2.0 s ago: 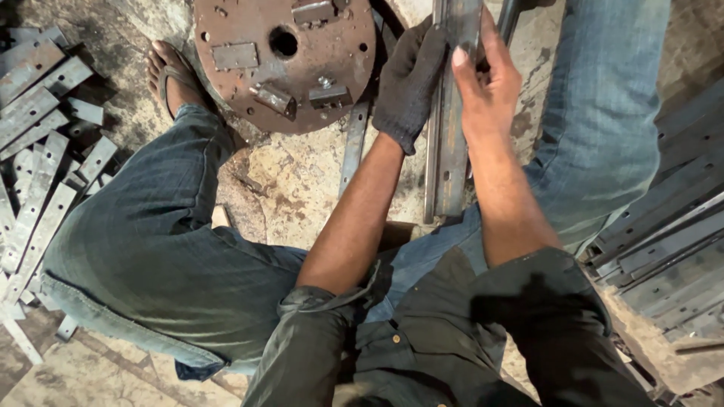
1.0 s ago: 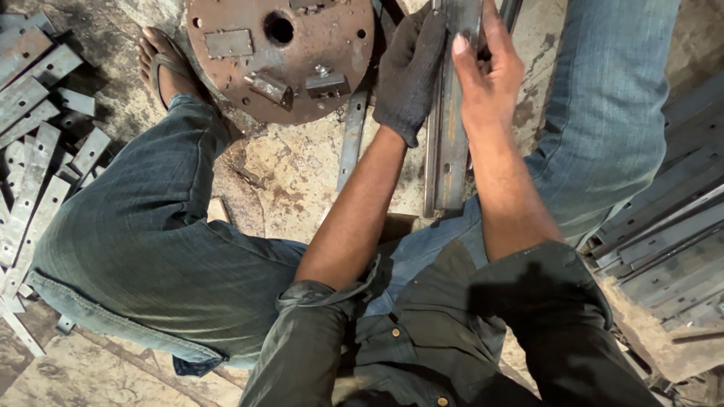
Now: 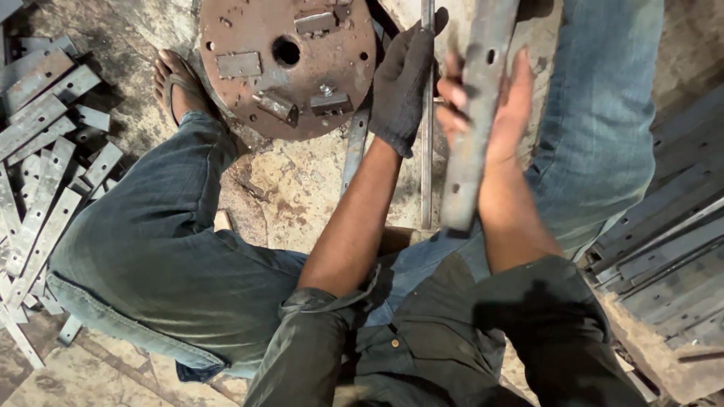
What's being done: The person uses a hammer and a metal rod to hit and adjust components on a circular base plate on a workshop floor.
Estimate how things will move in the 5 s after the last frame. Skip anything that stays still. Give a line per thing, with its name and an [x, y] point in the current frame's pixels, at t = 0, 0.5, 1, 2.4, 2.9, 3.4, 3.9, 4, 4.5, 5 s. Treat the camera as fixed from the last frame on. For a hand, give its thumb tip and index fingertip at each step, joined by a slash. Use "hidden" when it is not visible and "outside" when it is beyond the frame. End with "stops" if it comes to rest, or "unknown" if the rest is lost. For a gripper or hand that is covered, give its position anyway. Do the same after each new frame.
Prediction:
flat steel strip with holes: [483, 79] [457, 86] [457, 85] [453, 86] [455, 86] [452, 88] [418, 97] [411, 100] [410, 97] [350, 74]
thin straight metal rod: [428, 102] [420, 101] [427, 102] [425, 106] [424, 107] [407, 106] [378, 130] [376, 132] [349, 141] [337, 143]
left hand: [421, 41]/[433, 25] [423, 42]/[432, 20] [436, 49]/[445, 37] [427, 45]/[435, 34] [433, 51]/[443, 40] [420, 65]/[415, 65] [401, 137]/[394, 140] [400, 138]/[394, 140] [384, 148]/[382, 146] [349, 119]/[365, 120]
right hand: [528, 52]/[472, 44] [451, 65]/[478, 26] [456, 60]/[479, 19] [453, 62]/[473, 20] [457, 63]/[477, 23] [452, 67]/[475, 29] [414, 86]/[426, 71] [407, 89]/[419, 76] [406, 90]/[419, 73] [344, 62]/[352, 46]

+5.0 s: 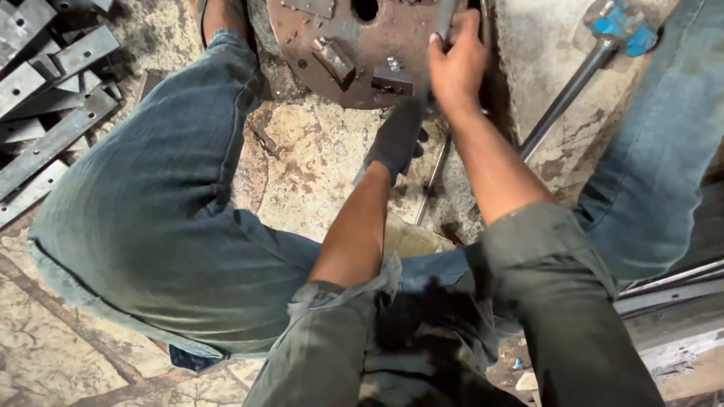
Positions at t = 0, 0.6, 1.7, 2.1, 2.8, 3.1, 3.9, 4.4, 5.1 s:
flat steel strip with holes: [436, 51] [420, 51] [420, 46] [414, 40] [410, 55] [409, 66] [405, 47] [403, 80] [409, 55]
blue-headed hammer: [583, 77] [583, 77] [563, 57] [496, 78] [485, 84] [473, 108] [463, 74] [451, 96] [518, 93]
left hand: [417, 102]/[426, 105] [411, 117]/[404, 115] [411, 71]/[412, 71] [412, 79]/[408, 77] [390, 124]/[391, 127] [391, 130]/[391, 132] [401, 103]/[397, 104] [387, 129]/[387, 131] [396, 108]/[396, 113]
right hand: [433, 34]/[454, 20] [508, 68]/[544, 43] [530, 79]/[523, 79] [477, 109]/[498, 108] [461, 101]/[484, 98] [457, 129]/[475, 127] [453, 96]/[468, 96] [443, 112]/[467, 113] [493, 108]/[499, 109]

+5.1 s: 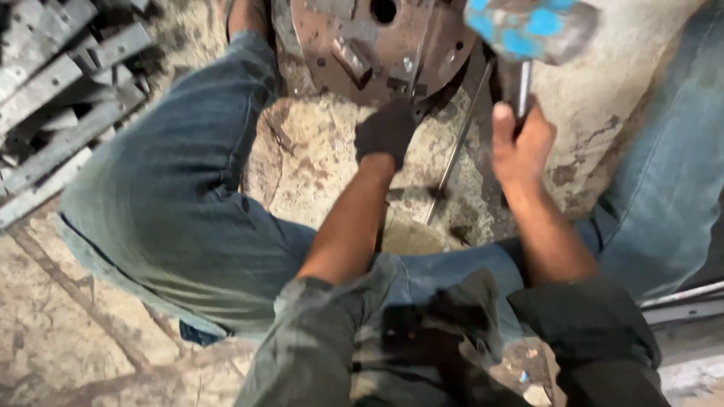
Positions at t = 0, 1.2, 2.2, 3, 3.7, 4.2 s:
flat steel strip with holes: [421, 51] [412, 64] [420, 64] [457, 41] [571, 120] [564, 123]
blue-headed hammer: [520, 85] [465, 74] [470, 90] [637, 80] stops
left hand: [405, 102]/[405, 108] [399, 127]/[399, 131] [416, 87]/[413, 84] [446, 105]/[440, 91] [469, 165]/[450, 153] [462, 152]/[438, 141]
right hand: [499, 105]/[505, 108] [455, 90]/[477, 95] [456, 107]/[479, 113] [541, 70]/[541, 65] [603, 97]/[584, 100] [582, 108]/[578, 116]

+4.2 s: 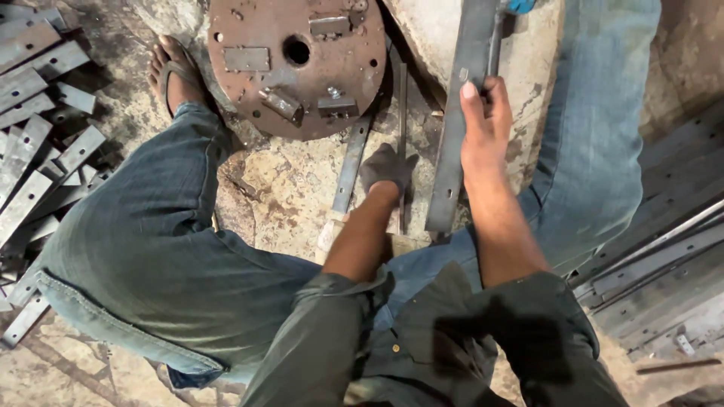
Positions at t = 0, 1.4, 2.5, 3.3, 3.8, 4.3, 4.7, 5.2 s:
flat steel strip with holes: [462, 102] [450, 105] [455, 102] [455, 100] [454, 102] [451, 102] [450, 102] [433, 102]
thin straight metal rod: [403, 149] [429, 121] [436, 120] [434, 115] [434, 118] [432, 118] [429, 115] [399, 139]
left hand: [410, 156]/[387, 154] [433, 55]/[435, 36] [433, 52]/[437, 39] [435, 45]/[438, 26] [436, 47]/[441, 32] [433, 50]/[439, 38] [429, 63]/[428, 52] [396, 133]/[392, 141]
right hand: [469, 85]/[472, 92] [454, 83]/[459, 93] [459, 77]/[463, 86] [460, 79]/[463, 88] [459, 81]/[461, 88] [457, 81]/[459, 88] [456, 82]/[460, 91] [435, 86]/[440, 96]

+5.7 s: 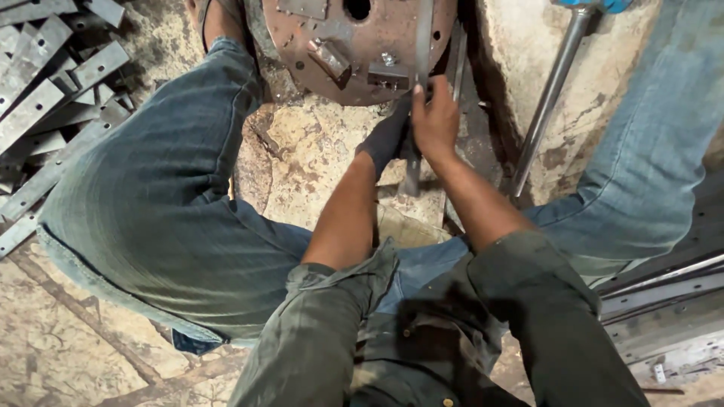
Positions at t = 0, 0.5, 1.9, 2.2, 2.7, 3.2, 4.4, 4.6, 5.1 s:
flat steel strip with holes: [421, 74] [417, 61] [431, 64] [407, 52] [388, 49] [372, 44] [380, 37] [382, 48] [378, 53]
blue-headed hammer: [562, 66] [562, 66] [562, 66] [562, 66] [562, 66] [520, 57] [457, 98] [420, 69] [419, 72]
rusty circular base plate: [356, 10] [356, 10] [338, 4] outside stops
left hand: [406, 96]/[426, 115] [387, 100]/[381, 104] outside [371, 39]/[365, 21] [354, 89]/[354, 86] [349, 94]/[351, 93] [369, 67]/[362, 70] [379, 65]/[370, 77] [354, 110]/[356, 113]
right hand: [418, 87]/[426, 86] [418, 83]/[422, 78] [431, 88]/[436, 93] [450, 48]/[457, 43] [515, 67]/[563, 39] [512, 70]/[516, 81] [430, 103]/[446, 83] [417, 88]/[443, 87] [413, 89]/[437, 91]

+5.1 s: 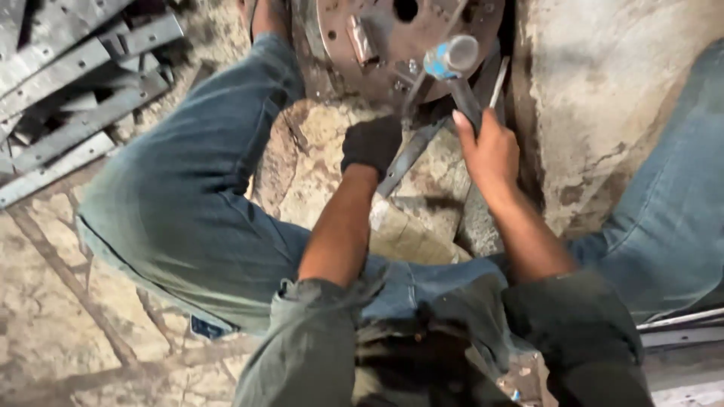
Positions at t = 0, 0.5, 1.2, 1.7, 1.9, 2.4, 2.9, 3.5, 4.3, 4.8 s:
flat steel strip with holes: [425, 72] [424, 81] [436, 35] [419, 68] [416, 78] [414, 83] [425, 62] [422, 72] stops
blue-headed hammer: [466, 102] [458, 116] [506, 114] [497, 124] [463, 110] [459, 114] [467, 117] [498, 124] [506, 130] [488, 99]
left hand: [389, 123]/[390, 127] [392, 132]/[391, 137] [421, 78]/[419, 80] [387, 120]/[387, 126] [380, 134]/[378, 137] [376, 143]/[373, 146] [396, 109]/[392, 107] [390, 126]/[386, 130] [393, 137]/[389, 141] [398, 117]/[395, 120]
right hand: [455, 116]/[476, 122] [453, 131]/[478, 137] [478, 124]/[497, 116] [471, 120]/[495, 107] [453, 120]/[475, 126] [449, 121]/[472, 128] [455, 132]/[474, 141] [471, 127]/[492, 125] [482, 134]/[500, 126] [469, 124]/[485, 130]

